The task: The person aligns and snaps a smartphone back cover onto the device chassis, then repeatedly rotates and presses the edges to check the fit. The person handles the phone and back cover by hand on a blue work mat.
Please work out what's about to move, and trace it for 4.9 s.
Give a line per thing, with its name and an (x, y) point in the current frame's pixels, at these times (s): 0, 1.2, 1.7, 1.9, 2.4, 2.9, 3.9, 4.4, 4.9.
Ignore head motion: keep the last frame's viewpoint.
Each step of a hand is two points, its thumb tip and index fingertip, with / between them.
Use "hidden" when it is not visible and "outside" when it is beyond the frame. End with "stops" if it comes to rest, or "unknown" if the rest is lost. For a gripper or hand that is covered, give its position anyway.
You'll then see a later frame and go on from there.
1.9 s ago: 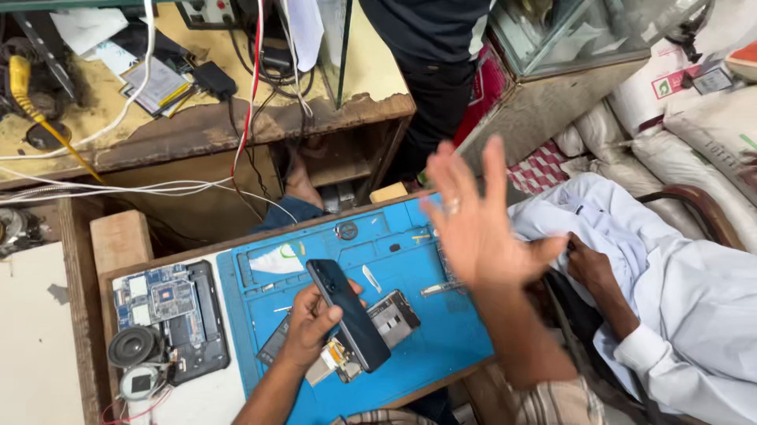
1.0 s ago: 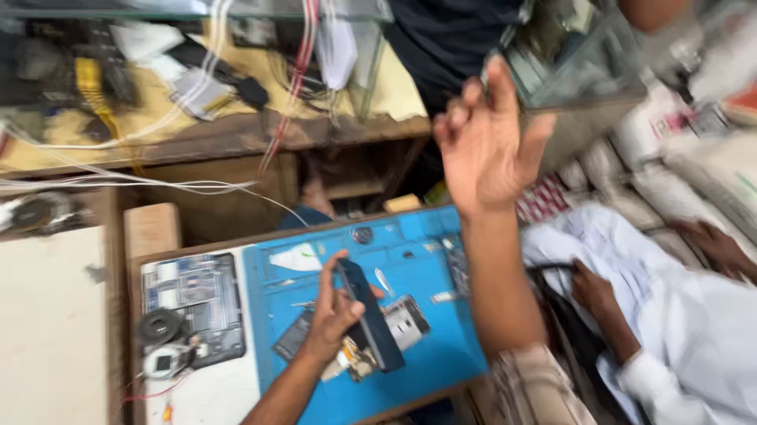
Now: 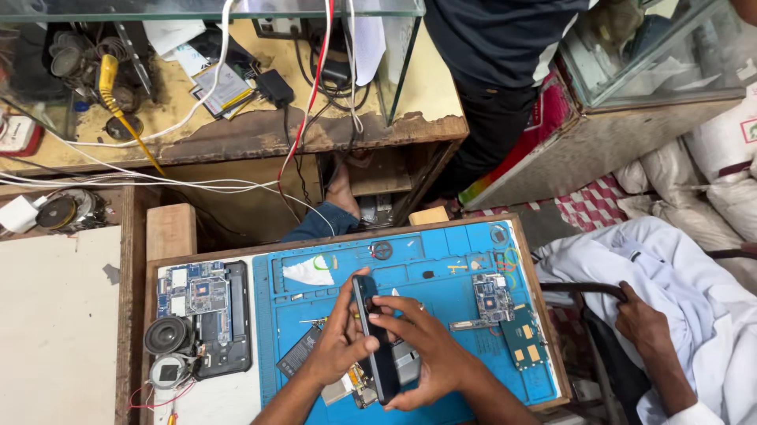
dark blue smartphone: (376, 339) (389, 334) (383, 337) (381, 329) (409, 324) (354, 336) (369, 341) stops
left hand: (379, 340)/(365, 272) (394, 329)/(370, 271) (386, 326)/(368, 274) (387, 322)/(368, 273) (418, 320)/(390, 269) (363, 336)/(346, 284) (373, 336)/(361, 277) (374, 346)/(377, 296) (376, 341)/(382, 296)
right hand: (394, 406)/(380, 320) (550, 414)/(581, 268) (596, 325)/(563, 171) (587, 250)/(519, 134) (574, 94)/(548, 13) (716, 106)/(646, 47) (377, 331)/(376, 291) (378, 337)/(383, 293) (379, 338)/(388, 299)

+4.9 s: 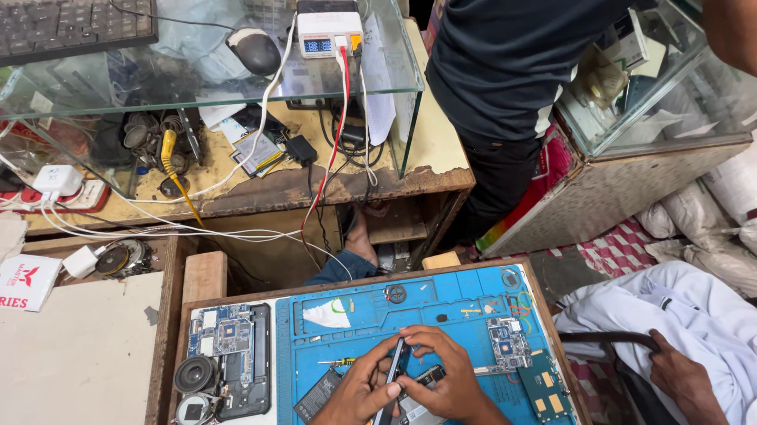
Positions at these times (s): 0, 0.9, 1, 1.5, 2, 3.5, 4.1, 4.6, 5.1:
dark blue smartphone: (392, 386) (392, 391) (392, 390) (388, 397) (387, 411) (378, 387) (377, 386) (386, 383) (373, 399)
left hand: (397, 385)/(404, 340) (394, 381)/(409, 341) (393, 381)/(409, 342) (402, 375)/(410, 335) (402, 393)/(411, 348) (391, 357)/(399, 319) (381, 355)/(392, 321) (386, 353)/(392, 320) (373, 371)/(383, 336)
right hand: (400, 382)/(408, 342) (399, 384)/(407, 343) (400, 385)/(408, 343) (405, 385)/(420, 324) (512, 50)/(474, 35) (464, 164)/(440, 85) (389, 337)/(382, 309) (423, 200)/(423, 158) (263, 167)/(253, 102)

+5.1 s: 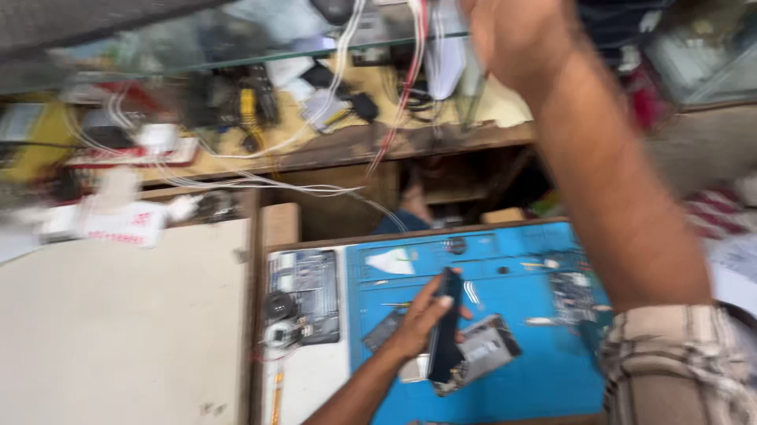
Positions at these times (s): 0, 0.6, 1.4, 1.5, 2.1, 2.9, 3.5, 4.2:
dark blue smartphone: (445, 326) (455, 318) (446, 314) (451, 313) (368, 281) (447, 320) (444, 314) (450, 321)
left hand: (447, 299)/(455, 272) (462, 293)/(473, 271) (461, 291)/(475, 270) (462, 289)/(477, 266) (350, 247)/(390, 224) (447, 282)/(480, 285) (447, 280)/(476, 284) (454, 284)/(480, 284)
right hand: (375, 78)/(365, 14) (472, 276)/(472, 257) (472, 269)/(475, 263) (475, 267)/(478, 261) (657, 257)/(604, 197) (467, 293)/(467, 265) (465, 289)/(464, 258) (470, 296)/(474, 269)

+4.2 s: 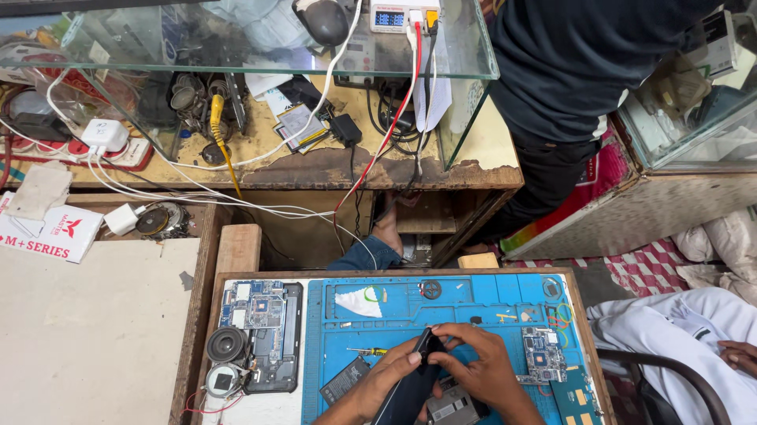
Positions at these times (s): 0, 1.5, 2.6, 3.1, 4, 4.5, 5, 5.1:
dark blue smartphone: (408, 387) (420, 381) (426, 372) (415, 391) (418, 393) (407, 408) (404, 383) (406, 381)
left hand: (415, 348)/(441, 343) (427, 360)/(445, 342) (427, 351)/(441, 331) (427, 358)/(443, 337) (433, 357)/(449, 342) (418, 358)/(443, 347) (407, 332)/(434, 354) (407, 333)/(434, 354)
right hand: (430, 358)/(436, 328) (438, 356)/(441, 333) (435, 350)/(438, 329) (441, 350)/(444, 333) (442, 349)/(444, 324) (654, 110)/(598, 91) (435, 340)/(435, 324) (435, 341)/(437, 325)

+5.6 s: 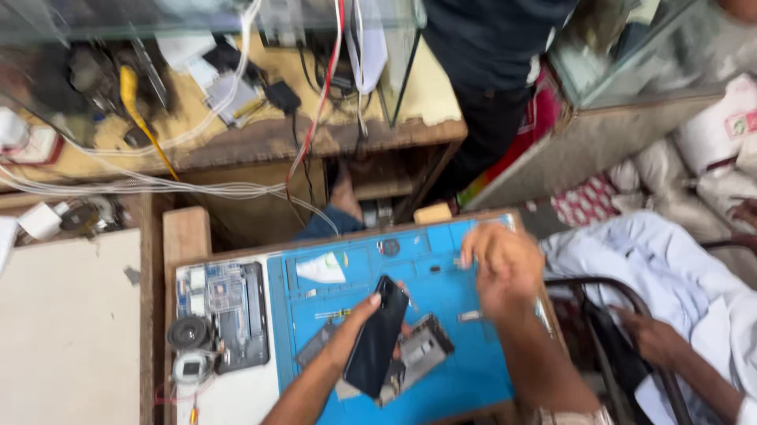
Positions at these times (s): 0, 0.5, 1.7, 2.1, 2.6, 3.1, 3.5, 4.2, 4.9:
left hand: (375, 286)/(403, 296) (372, 289)/(398, 292) (386, 306)/(404, 300) (388, 304)/(406, 301) (389, 301)/(405, 300) (391, 302)/(408, 298) (390, 303)/(407, 301) (394, 307)/(413, 304) (393, 311)/(412, 305)
right hand: (501, 247)/(502, 264) (421, 285)/(424, 271) (408, 289)/(406, 282) stops

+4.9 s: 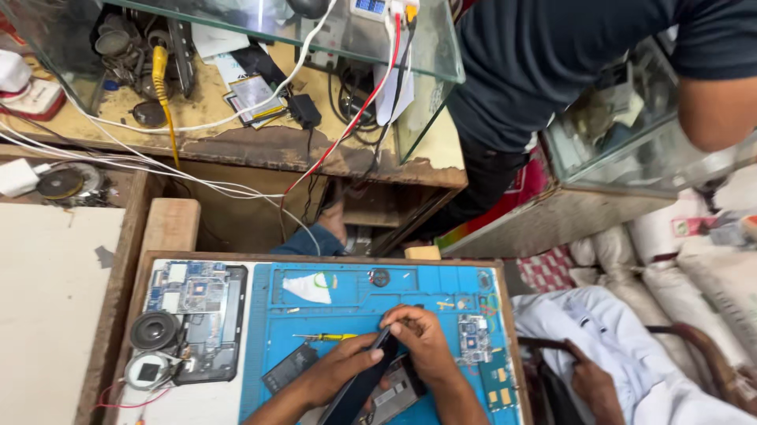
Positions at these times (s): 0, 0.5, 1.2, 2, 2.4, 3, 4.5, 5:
dark blue smartphone: (361, 384) (363, 384) (349, 358) (356, 359) (351, 360) (353, 340) stops
left hand: (375, 353)/(390, 348) (381, 350)/(396, 343) (344, 328)/(361, 297) (352, 321)/(362, 290) (344, 312)/(361, 293) (339, 303)/(360, 289) stops
right hand: (391, 328)/(387, 327) (395, 328)/(390, 327) (377, 335)/(379, 316) (381, 341)/(385, 309) (515, 329)/(466, 270) (520, 323)/(469, 267) (511, 317)/(462, 268) (509, 315)/(460, 268)

